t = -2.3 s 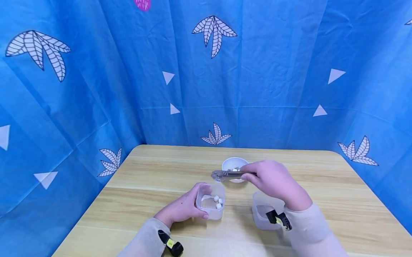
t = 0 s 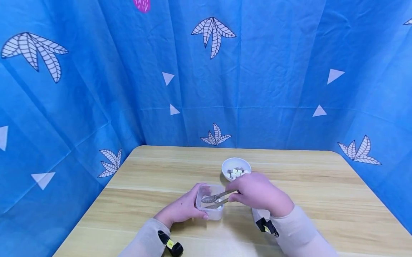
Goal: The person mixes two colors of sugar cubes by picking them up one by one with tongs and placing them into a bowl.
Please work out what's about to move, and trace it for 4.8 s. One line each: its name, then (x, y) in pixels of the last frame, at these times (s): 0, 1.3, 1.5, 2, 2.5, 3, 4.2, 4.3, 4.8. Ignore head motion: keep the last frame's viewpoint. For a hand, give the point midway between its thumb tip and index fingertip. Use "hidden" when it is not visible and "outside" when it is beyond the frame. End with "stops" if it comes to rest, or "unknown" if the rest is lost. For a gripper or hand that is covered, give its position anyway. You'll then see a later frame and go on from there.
metal tongs: (218, 198) (221, 192) (218, 197) (220, 189) (235, 171) (245, 171) (231, 177) (227, 181) (221, 189)
white sugar cube: hidden (204, 202) (204, 201) (204, 193) (219, 174) (229, 171) hidden hidden hidden
right hand: (225, 199) (224, 196) (222, 198) (225, 190) (244, 173) (253, 171) (239, 179) (236, 182) (226, 191)

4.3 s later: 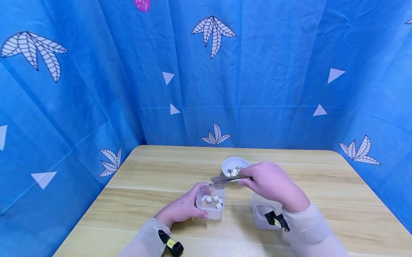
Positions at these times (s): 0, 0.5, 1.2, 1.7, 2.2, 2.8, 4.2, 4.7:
metal tongs: (227, 181) (221, 188) (218, 194) (218, 192) (218, 194) (219, 188) (242, 168) (236, 168)
right hand: (236, 182) (227, 191) (223, 197) (224, 197) (224, 197) (226, 189) (247, 173) (243, 172)

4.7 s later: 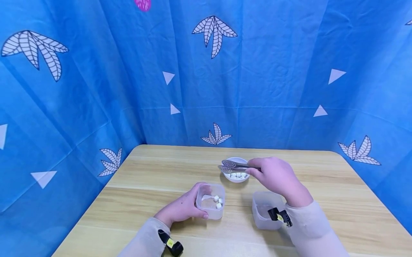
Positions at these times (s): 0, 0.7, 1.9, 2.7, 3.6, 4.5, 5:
metal tongs: (236, 167) (222, 190) (220, 193) (240, 166) (253, 166) (240, 172) (226, 184)
right hand: (244, 171) (228, 190) (223, 195) (248, 169) (260, 169) (250, 174) (232, 183)

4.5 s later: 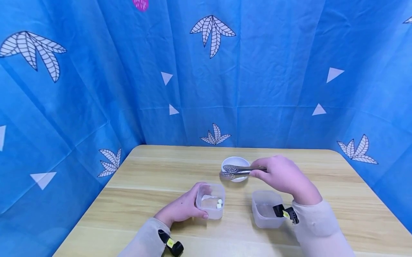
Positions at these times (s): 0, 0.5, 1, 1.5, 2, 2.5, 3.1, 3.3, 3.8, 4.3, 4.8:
metal tongs: (238, 171) (225, 184) (219, 192) (219, 196) (225, 175) (239, 167) (245, 168) (246, 167) (235, 173) (225, 187) (219, 194)
right hand: (248, 173) (231, 182) (223, 192) (223, 196) (232, 175) (245, 168) (251, 169) (252, 167) (244, 172) (230, 186) (223, 195)

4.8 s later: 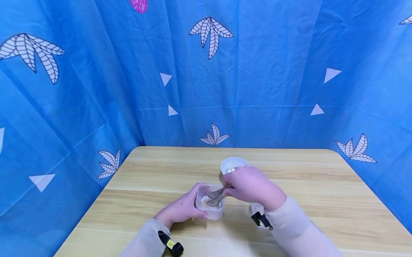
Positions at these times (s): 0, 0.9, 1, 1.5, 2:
metal tongs: (219, 194) (224, 182) (227, 175) (243, 163) (245, 166)
right hand: (223, 195) (231, 181) (235, 176) (249, 164) (252, 166)

